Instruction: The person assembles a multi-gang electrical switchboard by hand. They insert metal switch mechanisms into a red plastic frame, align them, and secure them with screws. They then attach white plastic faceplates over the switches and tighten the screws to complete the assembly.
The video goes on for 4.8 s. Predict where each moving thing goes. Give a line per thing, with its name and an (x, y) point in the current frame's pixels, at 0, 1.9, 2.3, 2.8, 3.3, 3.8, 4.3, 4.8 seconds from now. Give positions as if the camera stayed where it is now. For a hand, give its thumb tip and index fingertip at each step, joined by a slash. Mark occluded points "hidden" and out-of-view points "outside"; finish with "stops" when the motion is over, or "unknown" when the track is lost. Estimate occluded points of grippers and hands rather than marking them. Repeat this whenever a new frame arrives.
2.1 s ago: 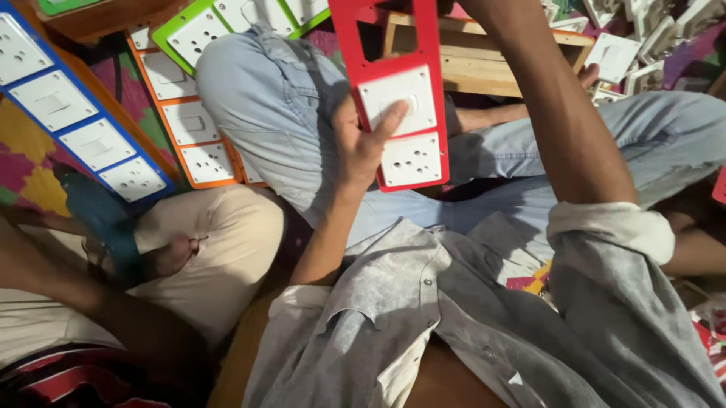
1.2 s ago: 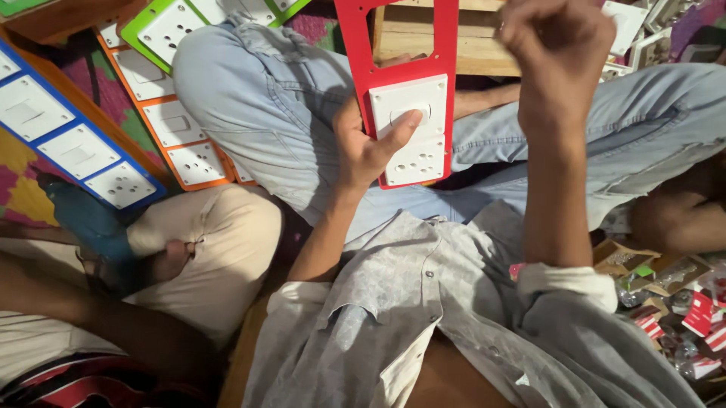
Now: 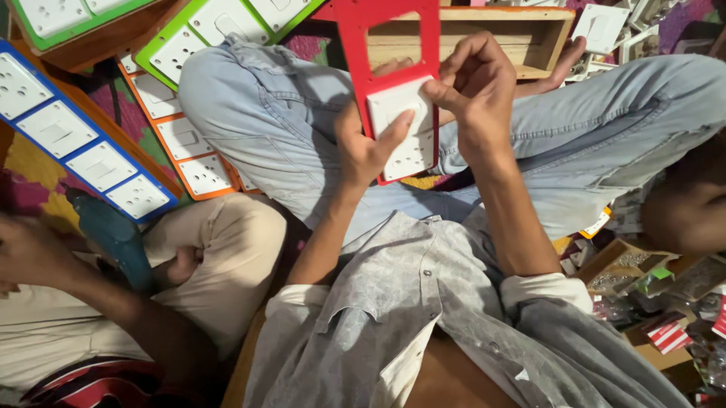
red switchboard frame with white switch and socket: (395, 75) (303, 38) (308, 77) (336, 93) (339, 95) (338, 92) (335, 90) (331, 93)
left hand: (408, 114)/(391, 69) (254, 74)/(327, 19) (261, 108)/(319, 70) (292, 120)/(349, 76) (297, 123)/(355, 85) (297, 121)/(344, 73) (293, 115)/(345, 84) (284, 121)/(340, 87)

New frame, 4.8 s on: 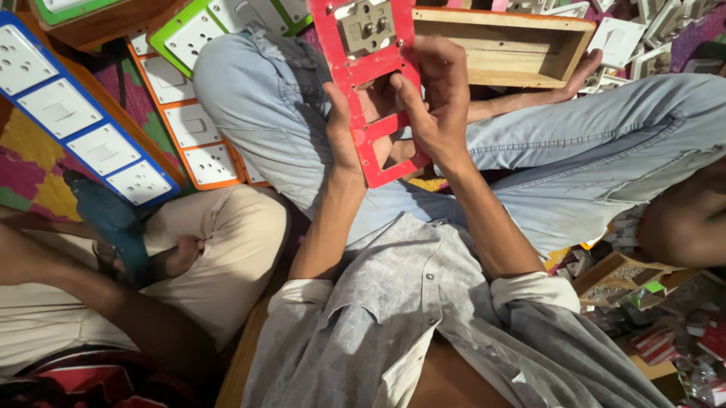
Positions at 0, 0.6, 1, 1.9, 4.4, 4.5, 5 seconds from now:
red switchboard frame with white switch and socket: (373, 63) (372, 66) (377, 67) (438, 72) (392, 138) (394, 144) (392, 156)
left hand: (322, 91)/(381, 59) (321, 90)/(382, 53) (325, 94)/(384, 54) (437, 144)/(399, 58) (398, 124)/(394, 84) (400, 128)/(395, 85) (401, 140)/(392, 103)
right hand: (399, 82)/(417, 53) (398, 78)/(407, 42) (403, 80)/(412, 45) (461, 94)/(467, 39) unknown

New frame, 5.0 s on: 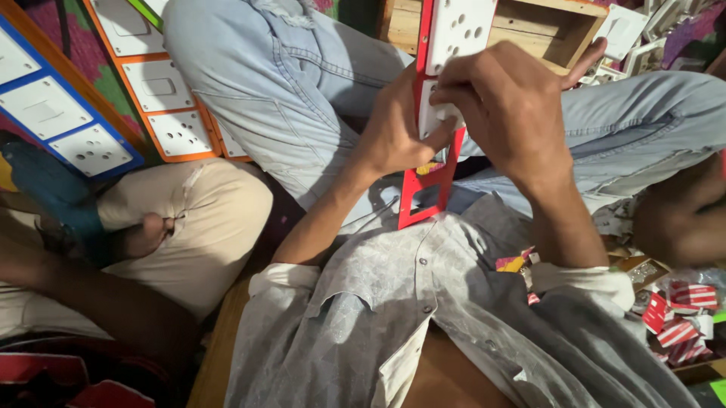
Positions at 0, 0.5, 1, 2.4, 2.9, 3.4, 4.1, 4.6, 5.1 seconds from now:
red switchboard frame with white switch and socket: (438, 138) (434, 114) (493, 119) (457, 86) (433, 55) (418, 70) (429, 88) (430, 92) (439, 89)
left hand: (452, 119)/(448, 71) (429, 140)/(419, 47) (442, 102)/(418, 32) (423, 64)/(470, 14) (382, 33)/outside (358, 36)/(428, 18) (373, 40)/(438, 18) (369, 43)/(433, 24) (386, 46)/(449, 13)
right hand: (441, 87)/(453, 80) (414, 122)/(423, 96) (488, 144)/(533, 44) (514, 42)/(540, 24) unknown

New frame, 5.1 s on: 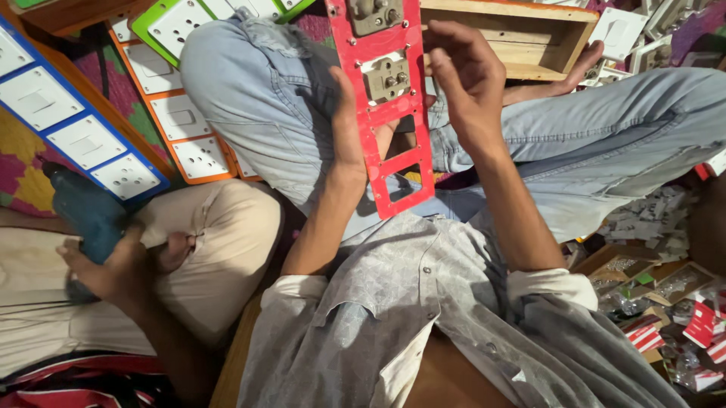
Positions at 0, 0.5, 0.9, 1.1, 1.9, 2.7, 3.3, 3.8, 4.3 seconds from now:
red switchboard frame with white switch and socket: (391, 108) (545, 167) (725, 178) outside (389, 72) (376, 81) (371, 90) (387, 83) (396, 85)
long open wooden box: (501, 39) (501, 39) (501, 39) (501, 39) (501, 39) (445, 44) (475, 36) outside outside
left hand: (337, 75)/(396, 42) (607, 180)/(631, 144) outside outside (344, 31)/(378, 1) (335, 44)/(369, 30) (327, 54)/(360, 28) (338, 38)/(385, 24) (353, 30)/(409, 19)
right hand: (435, 53)/(435, 24) (627, 86)/(600, 71) outside (724, 112)/(688, 76) (495, 84)/(491, 76) (456, 86)/(450, 81) (454, 85)/(448, 77) (489, 81)/(486, 70) (443, 30)/(448, 12)

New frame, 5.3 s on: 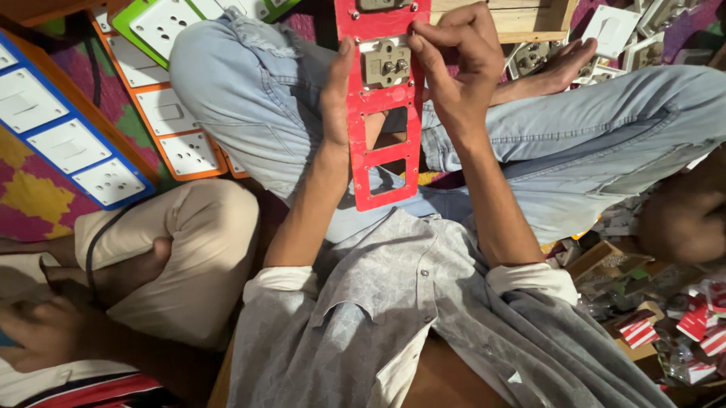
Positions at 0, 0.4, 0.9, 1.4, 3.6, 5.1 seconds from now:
red switchboard frame with white switch and socket: (385, 99) (386, 97) (388, 98) (387, 97) (387, 84) (465, 133)
left hand: (342, 43)/(380, 32) (336, 45)/(381, 26) (338, 44)/(386, 26) (338, 45)/(385, 26) (384, 56)/(381, 36) (440, 124)/(355, 81)
right hand: (414, 40)/(421, 28) (416, 56)/(425, 29) (417, 53)/(425, 35) (422, 53)/(436, 31) outside (528, 121)/(518, 112)

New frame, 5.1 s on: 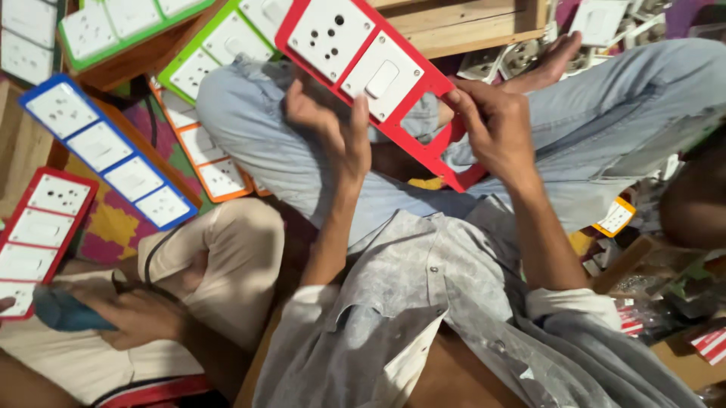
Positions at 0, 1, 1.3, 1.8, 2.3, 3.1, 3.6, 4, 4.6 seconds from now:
red switchboard frame with white switch and socket: (399, 108) (532, 92) (317, 14) (321, 26) (328, 22) (342, 35) (342, 39) (338, 38) (329, 22)
left hand: (372, 100)/(302, 76) (430, 170)/(425, 100) (295, 64)/(348, 25) (293, 69)/(351, 46) (299, 63)/(354, 42) (308, 69)/(359, 63) (308, 71)/(361, 66) (302, 72)/(356, 62) (297, 63)/(346, 48)
right hand: (452, 92)/(448, 86) (562, 79)/(544, 65) outside outside outside (364, 44)/(363, 34) (368, 48)/(366, 40) (365, 56)/(364, 45) (362, 57)/(363, 38)

